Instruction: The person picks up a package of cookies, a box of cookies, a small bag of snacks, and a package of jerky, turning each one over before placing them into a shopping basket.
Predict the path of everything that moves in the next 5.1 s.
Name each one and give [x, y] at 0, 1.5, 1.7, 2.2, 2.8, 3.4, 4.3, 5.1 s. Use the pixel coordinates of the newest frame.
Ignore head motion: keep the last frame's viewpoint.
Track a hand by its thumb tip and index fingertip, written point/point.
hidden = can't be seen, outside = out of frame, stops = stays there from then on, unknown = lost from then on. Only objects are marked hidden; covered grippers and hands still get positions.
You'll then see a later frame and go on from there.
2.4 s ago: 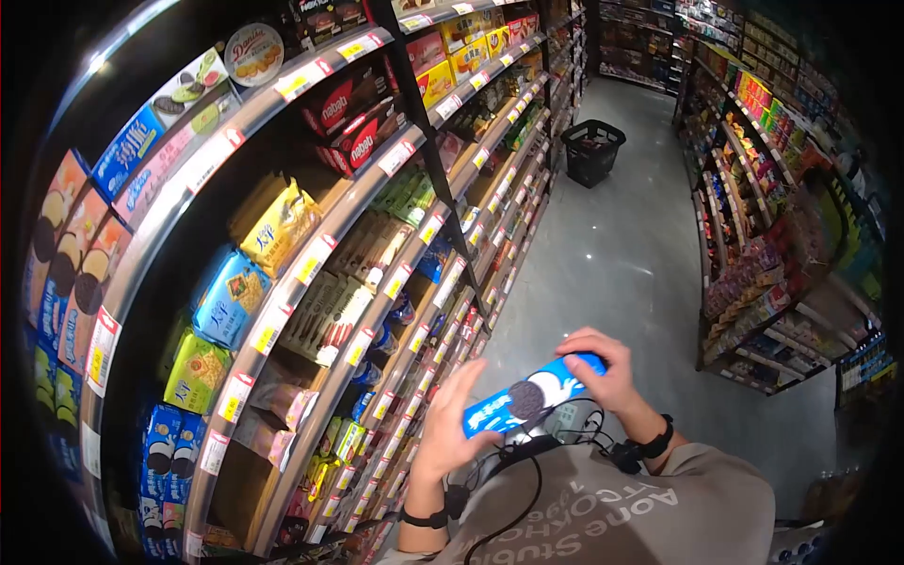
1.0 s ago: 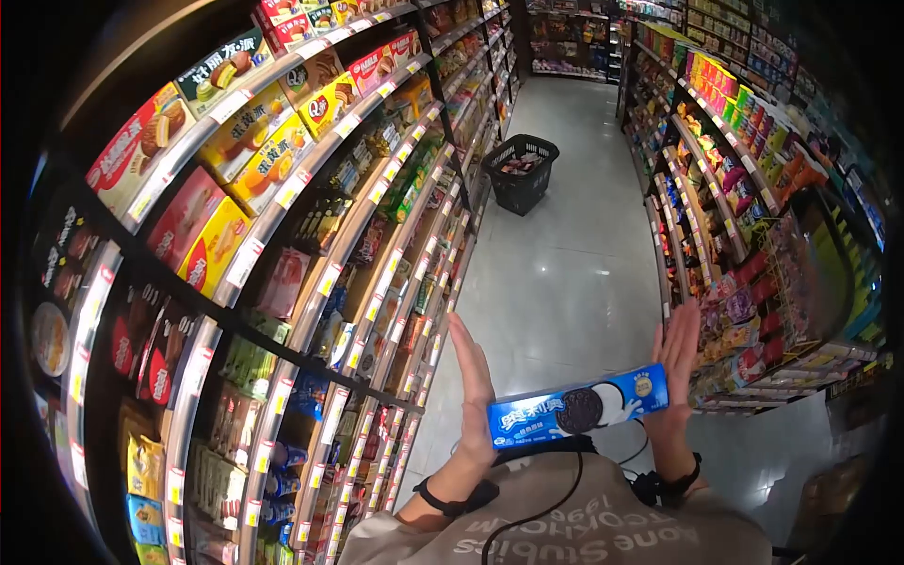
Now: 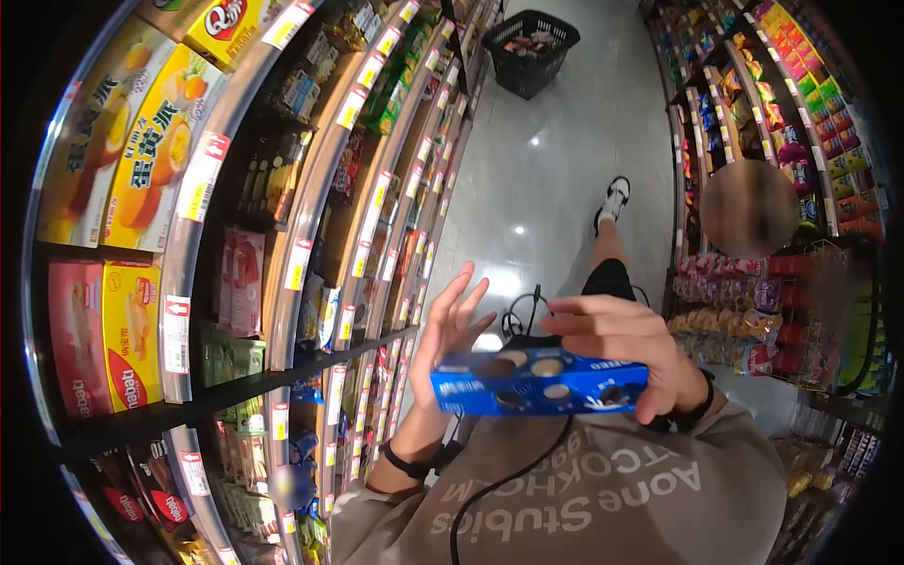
blue Oreo cookie box: [540, 386] [686, 87] [675, 71] [677, 18] [659, 14] outside outside outside
left hand: [427, 319]/[464, 272] [644, 54]/[640, 55] [633, 39]/[624, 41] outside outside outside outside outside
right hand: [653, 429]/[565, 339] [722, 79]/[693, 72] [705, 64]/[675, 55] [711, 17]/[677, 3] [680, 15]/[645, 19] outside outside outside

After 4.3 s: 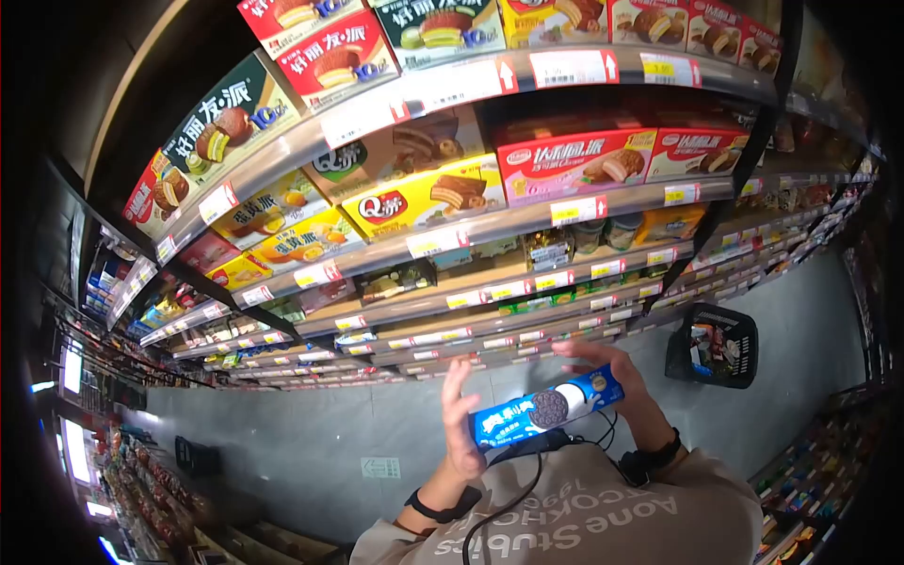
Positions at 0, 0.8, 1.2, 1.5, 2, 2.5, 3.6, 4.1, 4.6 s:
blue Oreo cookie box: [547, 407] [568, 439] [586, 440] [597, 436] [607, 438] [618, 435] [607, 440] [592, 429] [605, 443]
left hand: [466, 453]/[476, 384] [468, 400]/[517, 376] [492, 420]/[501, 346] [503, 416]/[493, 342] [514, 418]/[503, 340] [539, 493]/[551, 406] [519, 438]/[546, 371] [521, 377]/[556, 359] [555, 460]/[577, 389]
right hand: [617, 359]/[568, 352] [630, 429]/[598, 398] [657, 418]/[626, 363] [675, 421]/[682, 324] [688, 423]/[682, 326] [681, 376]/[642, 355] [665, 402]/[639, 371] [652, 442]/[645, 396] [695, 394]/[654, 357]

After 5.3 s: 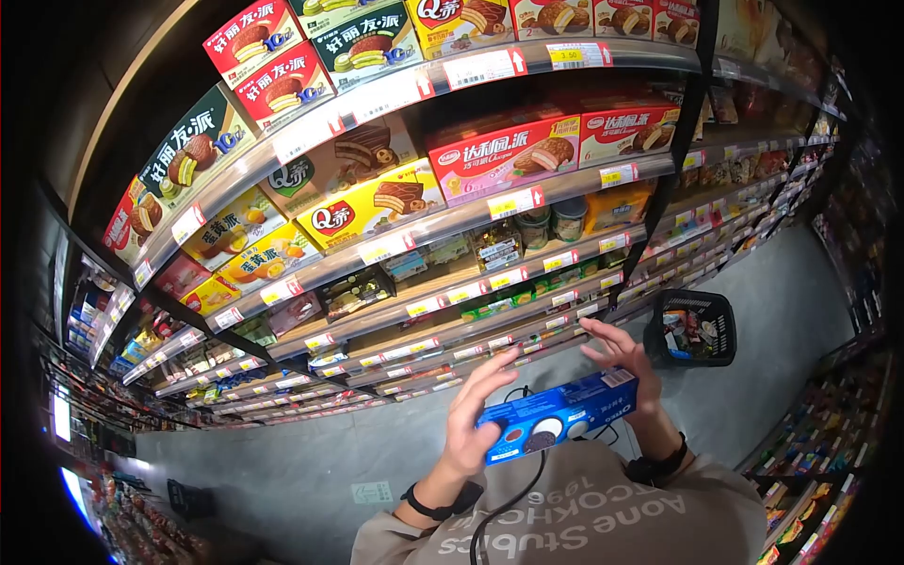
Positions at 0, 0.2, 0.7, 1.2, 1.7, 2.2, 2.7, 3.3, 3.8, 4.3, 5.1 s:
blue Oreo cookie box: [558, 417] [566, 420] [559, 423] [552, 431] [571, 442] [621, 439] [726, 445] [774, 406] [789, 352] [771, 342] [735, 316]
left hand: [496, 427]/[514, 372] [518, 487]/[543, 408] [462, 411]/[503, 356] [482, 406]/[518, 407] [516, 386]/[541, 416] [554, 388]/[585, 413] [713, 376]/[719, 408] [772, 353]/[771, 380] [771, 322]/[766, 331] [751, 309]/[745, 315] [770, 381]/[759, 386]
right hand: [640, 350]/[596, 325] [627, 329]/[575, 340] [632, 378]/[592, 381] [598, 398]/[573, 398] [615, 422]/[600, 414] [665, 402]/[645, 406] [755, 440]/[749, 426] [782, 436]/[787, 414] [803, 360]/[797, 359] [779, 344]/[775, 352] [738, 309]/[734, 317]

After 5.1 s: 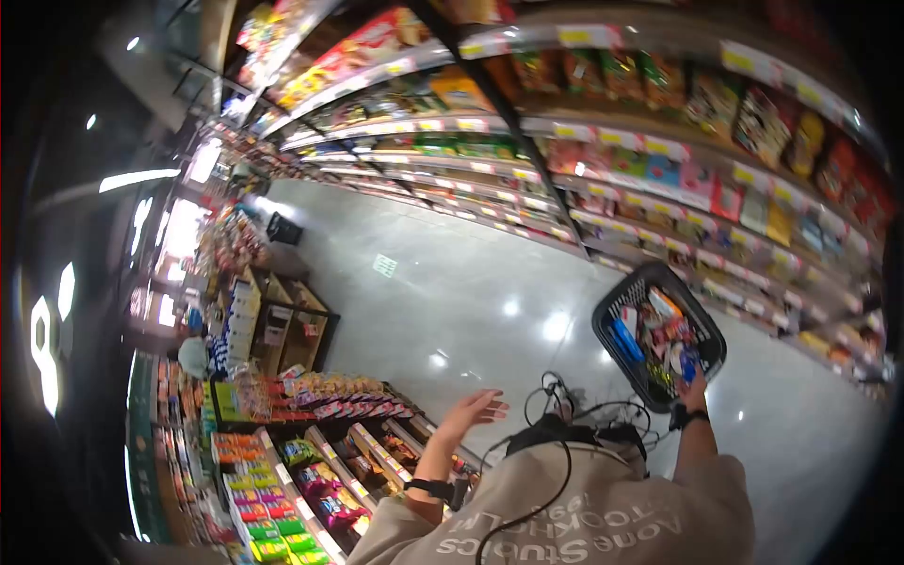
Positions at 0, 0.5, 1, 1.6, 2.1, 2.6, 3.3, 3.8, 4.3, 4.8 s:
blue Oreo cookie box: [689, 366] [660, 343] hidden hidden hidden hidden hidden hidden hidden hidden
left hand: [488, 393]/[500, 392] [449, 387]/[465, 381] [388, 343]/[404, 335] [359, 337]/[371, 332] [323, 300]/[332, 297] [306, 309]/[315, 306] [285, 286]/[294, 283] stops
right hand: [697, 361]/[690, 366] [675, 351]/[673, 354] [640, 332]/[640, 337] [565, 285]/[571, 290] [488, 227]/[493, 232] [439, 212]/[445, 216] [412, 227]/[418, 230] [388, 218]/[392, 221] [393, 213]/[400, 216] [373, 209]/[377, 212]

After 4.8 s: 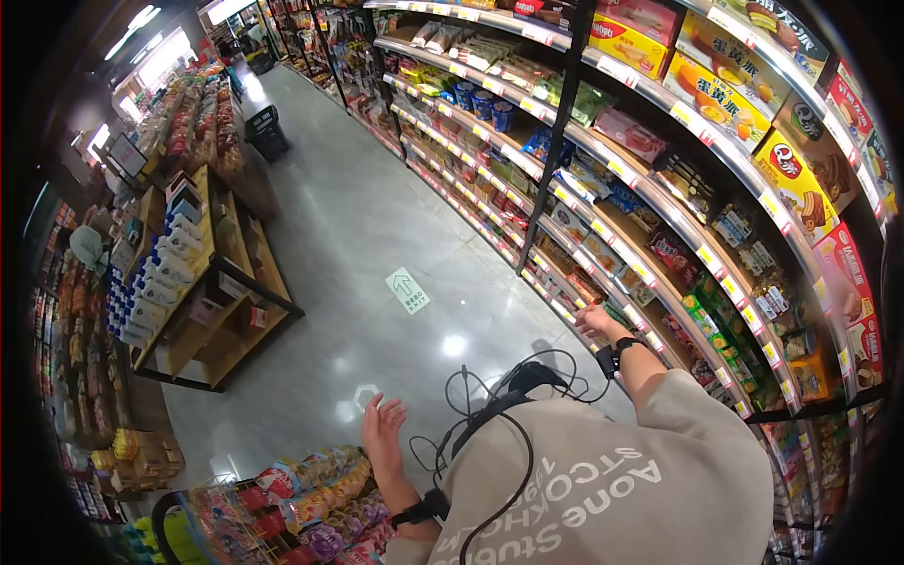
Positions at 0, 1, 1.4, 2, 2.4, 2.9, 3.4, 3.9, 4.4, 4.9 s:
orange snack bag with green and white top: hidden hidden hidden [517, 168] [508, 164] [483, 161] [417, 115] [404, 129] [398, 137] [409, 145]
left hand: [369, 409]/[380, 395] [364, 293]/[370, 299] [353, 271]/[358, 277] [366, 264]/[370, 271] [367, 261]/[370, 267] [371, 231]/[374, 235] [391, 138]/[410, 124] [390, 144]/[404, 145] [385, 149]/[390, 151] [388, 158]/[388, 159]
right hand: [578, 314]/[575, 318] [515, 194]/[523, 180] [508, 186]/[516, 170] [514, 190]/[519, 176] [507, 182]/[515, 169] [492, 168]/[493, 161] [435, 108]/[440, 105] [427, 119]/[436, 114] [400, 141]/[403, 143] [395, 165]/[406, 155]

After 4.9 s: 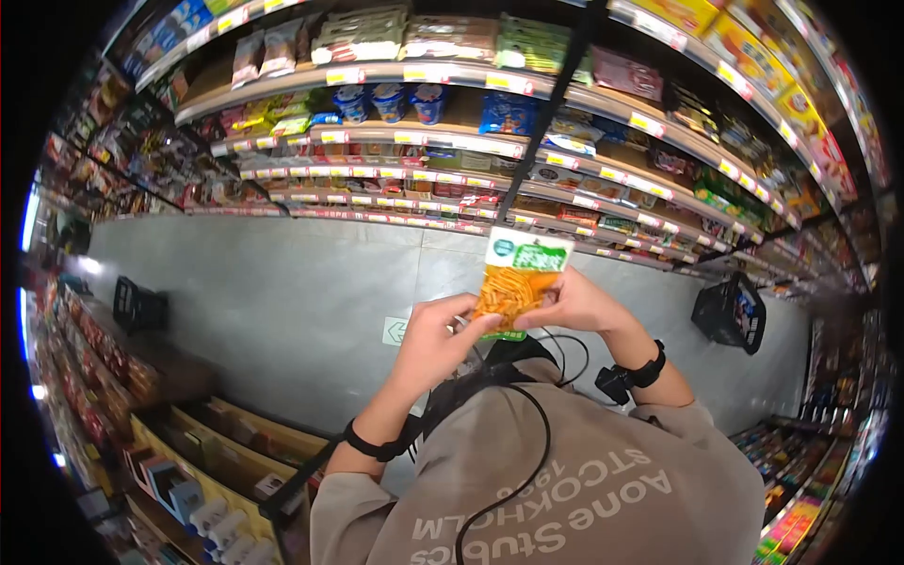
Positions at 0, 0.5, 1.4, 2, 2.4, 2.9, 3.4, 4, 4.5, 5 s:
orange snack bag with green and white top: [520, 282] [475, 249] [484, 151] [474, 149] [469, 154] hidden hidden hidden hidden hidden
blue jerky pouch with gold label: [438, 149] [438, 149] [438, 149] [438, 149] [438, 149] [438, 154] [426, 215] [407, 299] [413, 327] [398, 351]
left hand: [493, 320]/[486, 317] [448, 283]/[444, 270] [480, 316]/[480, 312] [482, 317]/[481, 311] [481, 315]/[480, 309] [481, 312]/[478, 306] [435, 299]/[437, 296] [408, 304]/[415, 295] [401, 359]/[422, 347] [380, 373]/[410, 365]
right hand: [521, 324]/[503, 290] [489, 256]/[476, 250] [483, 155]/[483, 149] [478, 159]/[486, 154] [476, 168]/[482, 167] [451, 159]/[449, 154] [443, 205]/[442, 209] [435, 271]/[435, 281] [434, 303]/[425, 303] [427, 309]/[418, 323]

